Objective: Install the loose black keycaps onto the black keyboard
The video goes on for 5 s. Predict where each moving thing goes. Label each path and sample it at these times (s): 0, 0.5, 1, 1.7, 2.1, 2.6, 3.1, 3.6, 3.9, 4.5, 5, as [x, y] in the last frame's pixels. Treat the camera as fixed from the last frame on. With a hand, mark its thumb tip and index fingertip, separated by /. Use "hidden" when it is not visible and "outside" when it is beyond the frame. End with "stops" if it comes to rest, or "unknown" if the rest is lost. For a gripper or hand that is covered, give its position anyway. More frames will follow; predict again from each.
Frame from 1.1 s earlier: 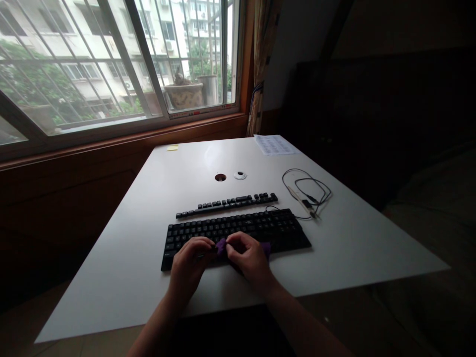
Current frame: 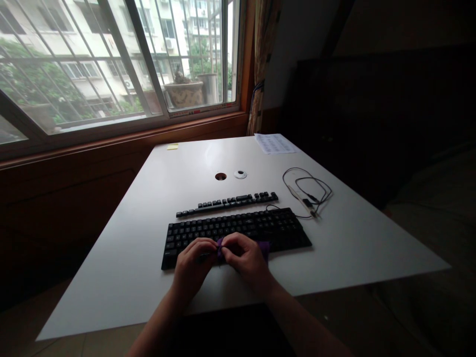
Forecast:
left hand: [216, 252]/[216, 254] [215, 253]/[211, 251] [214, 251]/[214, 253] [213, 253]/[208, 249] [216, 253]/[214, 249] [216, 253]/[215, 247] [217, 255]/[215, 251] [213, 252]/[210, 248] [215, 251]/[212, 247] [215, 252]/[210, 251] [210, 250]/[202, 238]
right hand: [221, 251]/[221, 249] [229, 241]/[228, 242] [218, 251]/[218, 249] [231, 241]/[231, 240] [223, 250]/[223, 245] [221, 252]/[220, 247] [225, 244]/[225, 246] [229, 243]/[228, 240] [226, 249]/[224, 243] [220, 256]/[214, 249] [227, 248]/[224, 243]

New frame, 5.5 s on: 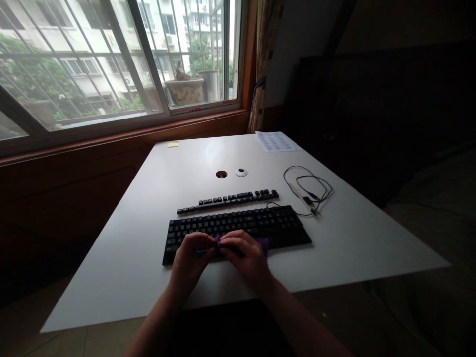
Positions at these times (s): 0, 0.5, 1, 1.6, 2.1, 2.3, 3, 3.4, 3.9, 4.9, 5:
purple cleaning cloth: [248, 244] [247, 244] [243, 246] [246, 244] [244, 245] [247, 244] [245, 243] [282, 218] [323, 204] [312, 210] [312, 210]
black keycap: [215, 245] [218, 247] [215, 246] [217, 246] [218, 247] [219, 249] [212, 240] [207, 237] [188, 239] [187, 246] [187, 246]
left hand: [212, 250]/[206, 239] [217, 253]/[215, 251] [213, 251]/[207, 244] [216, 251]/[216, 246] [216, 252]/[216, 247] [217, 252]/[218, 248] [211, 246]/[210, 242] [205, 240]/[203, 236] [187, 244]/[188, 240] [187, 249]/[189, 249] [187, 249]/[189, 249]
right hand: [222, 251]/[220, 245] [222, 248]/[224, 248] [227, 242]/[228, 240] [222, 251]/[221, 245] [227, 247]/[228, 242] [223, 251]/[221, 246] [223, 252]/[222, 250] [306, 200]/[313, 197] [326, 195]/[330, 190] [322, 203]/[321, 197] [321, 203]/[320, 198]

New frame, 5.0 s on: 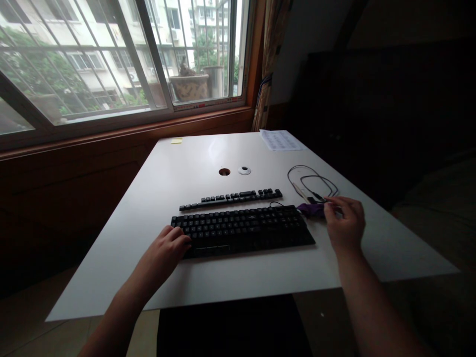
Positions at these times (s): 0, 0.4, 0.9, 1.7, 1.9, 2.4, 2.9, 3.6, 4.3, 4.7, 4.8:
left hand: [189, 246]/[191, 246] [187, 245]/[190, 237] [186, 238]/[181, 221] [187, 239]/[182, 226] [186, 239]/[181, 226] [171, 220]/[174, 216] [173, 222]/[175, 216] [171, 223]/[175, 217] [172, 222]/[175, 217] [177, 212]/[179, 211] [182, 208]/[184, 206]
right hand: [326, 204]/[325, 198] [326, 204]/[323, 200] [327, 205]/[323, 200] [326, 205]/[322, 201] [326, 205]/[321, 202] [256, 234]/[243, 229] [199, 264]/[187, 252] [204, 262]/[191, 255] stops

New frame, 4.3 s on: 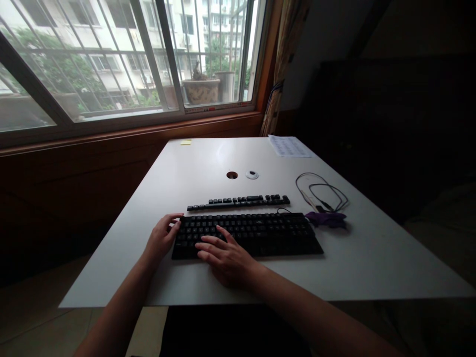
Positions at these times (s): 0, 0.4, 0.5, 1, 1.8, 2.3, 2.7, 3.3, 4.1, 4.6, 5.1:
black keycap: [210, 201] [210, 201] [210, 201] [210, 201] [210, 201] [210, 199] [206, 199] [204, 242] stops
left hand: [180, 221]/[183, 217] [185, 212]/[187, 211] [191, 208]/[192, 206] [208, 200]/[207, 200] [212, 200]/[210, 199] [209, 199]/[208, 199] [205, 200]/[204, 200] [203, 246]/[205, 243] [204, 246]/[206, 245] [202, 246]/[206, 243] [199, 246]/[200, 243]
right hand: [210, 265]/[198, 258] [210, 265]/[197, 258] [211, 264]/[198, 256] [262, 247]/[249, 241] [281, 250]/[271, 243] [281, 249]/[271, 243] [281, 248]/[271, 242] [278, 248]/[269, 242] stops

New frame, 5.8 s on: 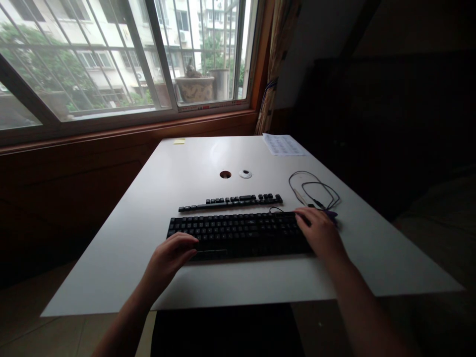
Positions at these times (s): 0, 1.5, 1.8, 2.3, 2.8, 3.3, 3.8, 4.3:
purple cleaning cloth: [324, 215] [252, 236] stops
black keycap: [197, 246] [223, 249] [224, 249] [222, 248] [223, 250] [221, 245] [225, 249] [226, 251]
left hand: [195, 249]/[197, 244] [221, 253]/[222, 248] [222, 253]/[223, 248] [220, 252]/[221, 246] [221, 254]/[224, 251] [220, 249]/[219, 242] [225, 253]/[223, 248] [226, 255]/[223, 254]
right hand: [298, 216]/[292, 212] [230, 253]/[224, 247] [230, 253]/[225, 249] [236, 248]/[232, 243] [229, 253]/[224, 249] [236, 250]/[232, 246] [232, 253]/[225, 245] [234, 255]/[226, 252]

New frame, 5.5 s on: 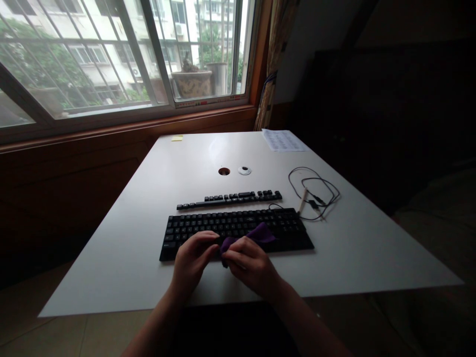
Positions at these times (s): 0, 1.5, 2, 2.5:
black keycap: [219, 241] [193, 242] stops
left hand: [217, 247]/[217, 241] [190, 246]/[194, 240] stops
right hand: [230, 257]/[223, 257] [244, 243]/[240, 241] stops

